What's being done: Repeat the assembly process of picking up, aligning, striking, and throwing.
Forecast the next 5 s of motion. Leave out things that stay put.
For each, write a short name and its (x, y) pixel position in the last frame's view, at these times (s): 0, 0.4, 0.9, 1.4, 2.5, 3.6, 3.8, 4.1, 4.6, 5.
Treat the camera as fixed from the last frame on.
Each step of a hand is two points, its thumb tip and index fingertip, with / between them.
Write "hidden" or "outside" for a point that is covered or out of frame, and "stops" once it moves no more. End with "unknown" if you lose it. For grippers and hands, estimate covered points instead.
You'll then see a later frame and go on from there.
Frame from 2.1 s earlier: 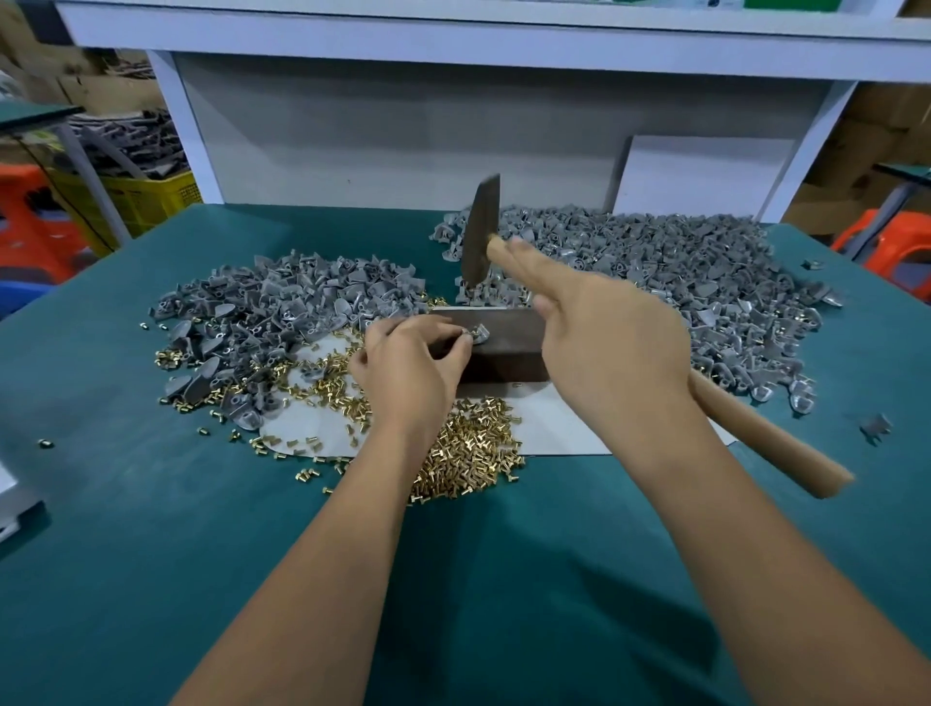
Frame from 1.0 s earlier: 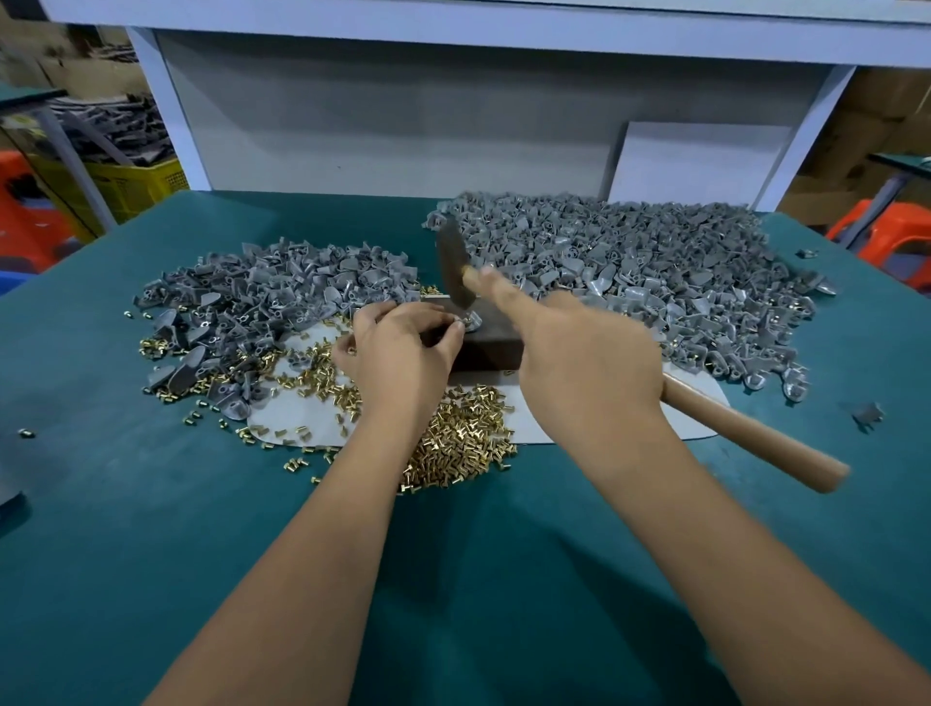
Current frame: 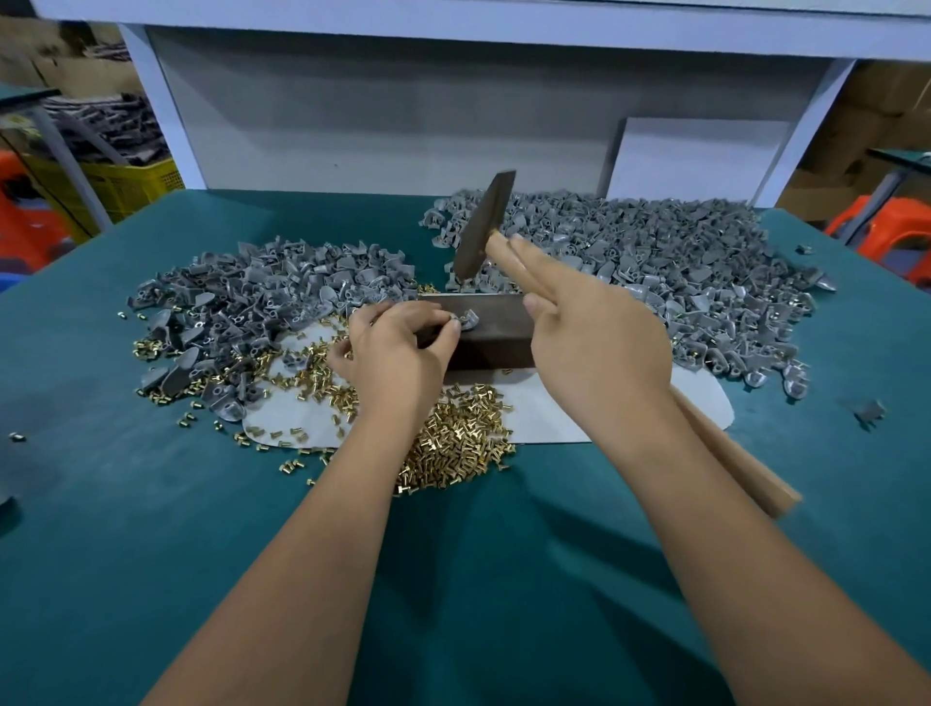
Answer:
wooden-handled hammer: (599, 335) (604, 334) (602, 350) (609, 363) (648, 390) (652, 403) stops
small gray plastic piece: (467, 320) (468, 321) (468, 321) (467, 322) (464, 311) (505, 308) (504, 314) (526, 278) hidden hidden
left hand: (456, 315)/(456, 322) (455, 314)/(457, 321) (453, 314)/(455, 317) (453, 313)/(457, 317) (453, 302)/(458, 313) (496, 317)/(487, 289) (497, 319)/(486, 291) (464, 312)/(464, 290) (422, 295)/(424, 274) (417, 237)/(430, 220)
right hand: (534, 290)/(514, 223) (542, 296)/(525, 228) (537, 311)/(510, 243) (535, 316)/(496, 250) (600, 326)/(608, 317) (516, 310)/(507, 305) (514, 316)/(507, 309) (525, 274)/(524, 265) (479, 292)/(482, 256) (477, 309)/(471, 291)

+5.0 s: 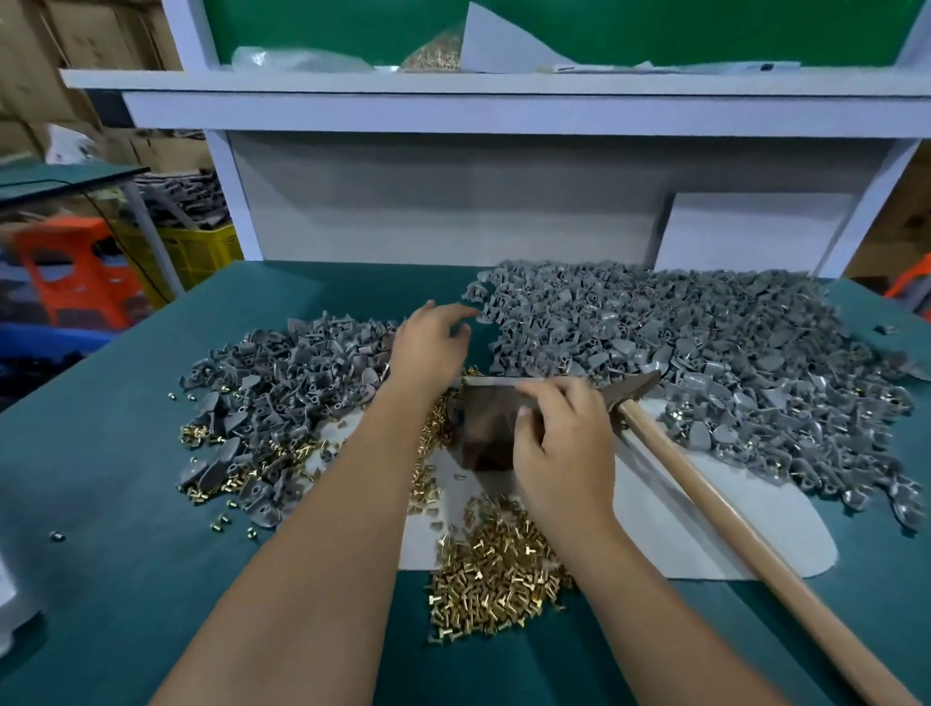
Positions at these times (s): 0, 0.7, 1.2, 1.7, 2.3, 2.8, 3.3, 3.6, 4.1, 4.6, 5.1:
small gray plastic piece: hidden hidden hidden hidden hidden (465, 360) (497, 398) (513, 423) (507, 419) stops
left hand: (462, 321)/(475, 303) (428, 374)/(428, 382) (447, 327)/(449, 305) (432, 369)/(419, 372) (426, 424)/(443, 413) (468, 358)/(467, 343) (493, 407)/(489, 380) (515, 408)/(499, 411) (493, 415)/(496, 385) (499, 419)/(508, 385) (499, 421)/(511, 388)
right hand: (527, 408)/(520, 387) (525, 417)/(511, 408) (514, 416)/(506, 414) (516, 421)/(507, 412) (444, 488)/(436, 484) (462, 458)/(467, 458) (525, 413)/(517, 403) (542, 406)/(535, 399) (524, 413)/(516, 405) (517, 411)/(510, 417) (521, 408)/(513, 415)

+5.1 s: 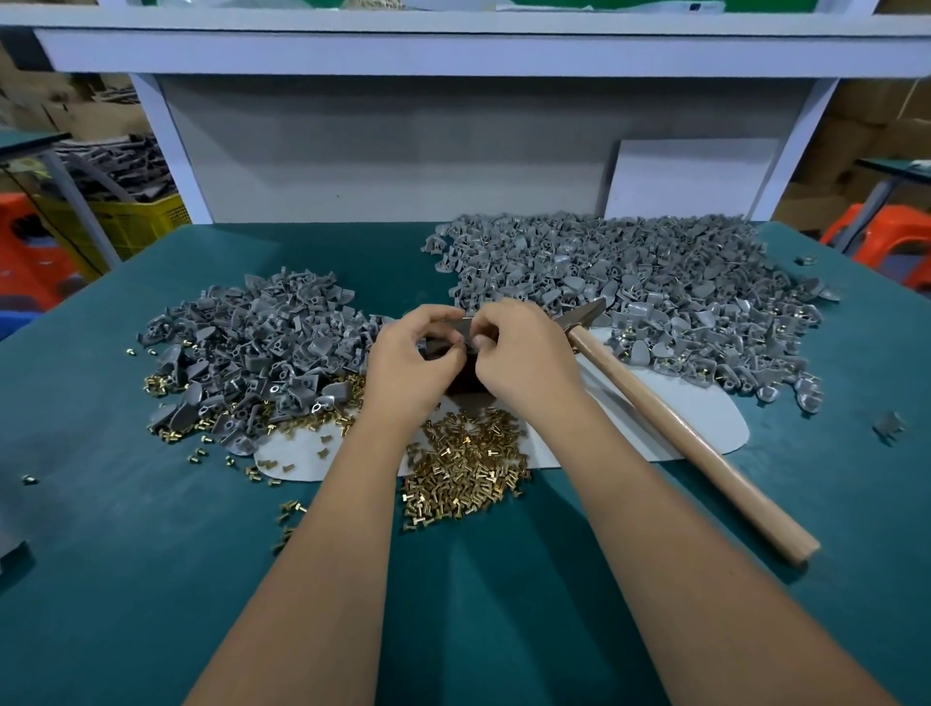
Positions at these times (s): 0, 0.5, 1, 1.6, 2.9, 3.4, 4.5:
left hand: (460, 347)/(469, 314) (461, 343)/(468, 311) (462, 347)/(473, 316) (461, 345)/(471, 309) (464, 343)/(464, 308) (468, 343)/(474, 330) (467, 339)/(469, 333)
right hand: (479, 334)/(472, 340) (478, 329)/(469, 334) (477, 331)/(474, 340) (484, 331)/(472, 340) (484, 323)/(473, 328) (482, 331)/(475, 337) (594, 364)/(622, 374)

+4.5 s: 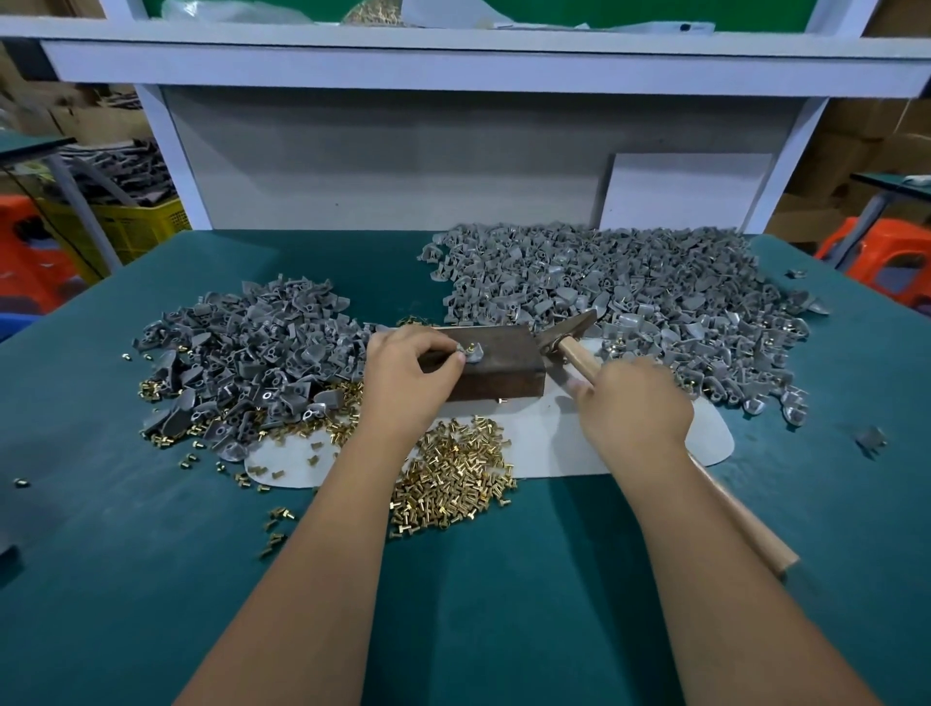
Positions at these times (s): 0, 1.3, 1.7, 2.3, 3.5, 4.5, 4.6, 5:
wooden-handled hammer: (649, 424) (596, 379) (593, 373) (599, 376) (645, 416) (644, 429) stops
right hand: (583, 375)/(611, 385) (523, 334)/(488, 282) (525, 331)/(497, 271) (524, 329)/(486, 269) (597, 360)/(601, 368) (470, 329)/(471, 341) (473, 329)/(471, 343) (488, 334)/(482, 345)

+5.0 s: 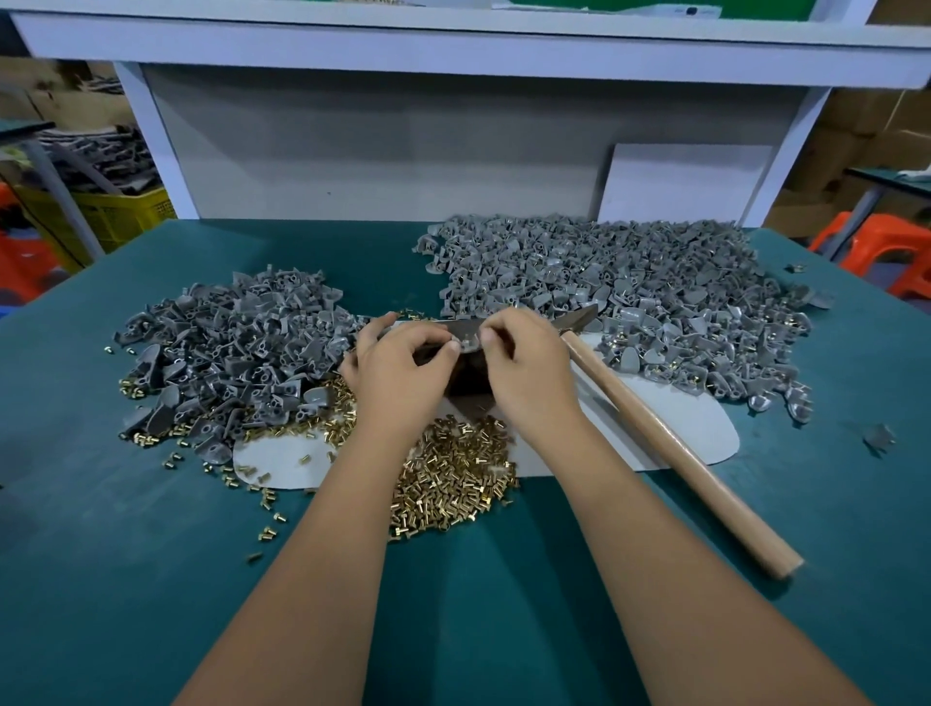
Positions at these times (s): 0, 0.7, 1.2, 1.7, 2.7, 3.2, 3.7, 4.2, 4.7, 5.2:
wooden-handled hammer: (647, 425) (649, 423) (649, 364) (620, 368) (606, 361) (661, 422) (657, 433) stops
left hand: (452, 340)/(457, 344) (454, 323)/(459, 332) (450, 337)/(453, 345) (450, 340)/(453, 346) (447, 337)/(449, 342) (449, 336)/(454, 344) (468, 337)/(469, 343) (470, 335)/(480, 327) (446, 340)/(466, 325) (354, 369)/(375, 335)
right hand: (488, 328)/(481, 339) (581, 364)/(601, 364) (576, 309)/(568, 254) (532, 316)/(503, 263) (530, 315)/(494, 261) (602, 362)/(599, 355) (583, 356)/(596, 348) (482, 344)/(474, 328) (460, 318)/(486, 257) (395, 405)/(411, 403)

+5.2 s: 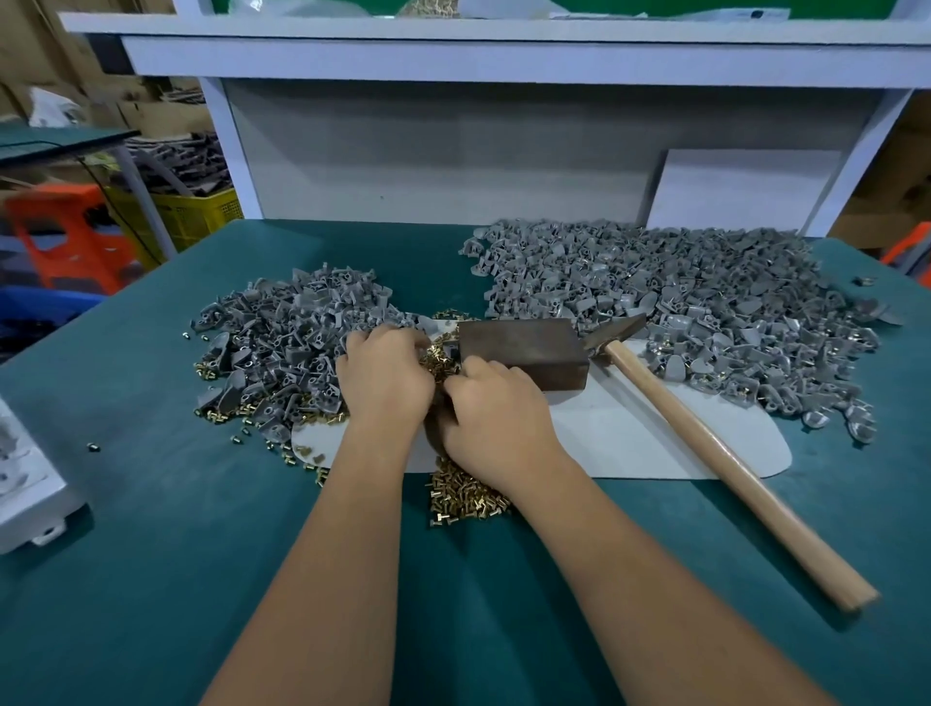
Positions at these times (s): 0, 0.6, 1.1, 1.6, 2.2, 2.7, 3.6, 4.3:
small gray plastic piece: hidden hidden (460, 317) (501, 349) (507, 346) (508, 344) (514, 346) (515, 353)
small brass rivet: hidden hidden hidden (534, 335) (517, 335) (513, 337) (515, 342) (516, 348)
left hand: (402, 364)/(423, 332) (409, 347)/(417, 328) (468, 322)/(456, 301) (492, 318)/(486, 323) (494, 355)/(502, 320) (498, 353)/(502, 321) (500, 346)/(509, 320) (498, 349)/(505, 308)
right hand: (441, 399)/(455, 398) (454, 390)/(450, 392) (495, 343)/(486, 337) (538, 342)/(526, 325) (525, 344)/(516, 328) (524, 346)/(505, 323) (558, 341)/(559, 320) (539, 328)/(541, 316)

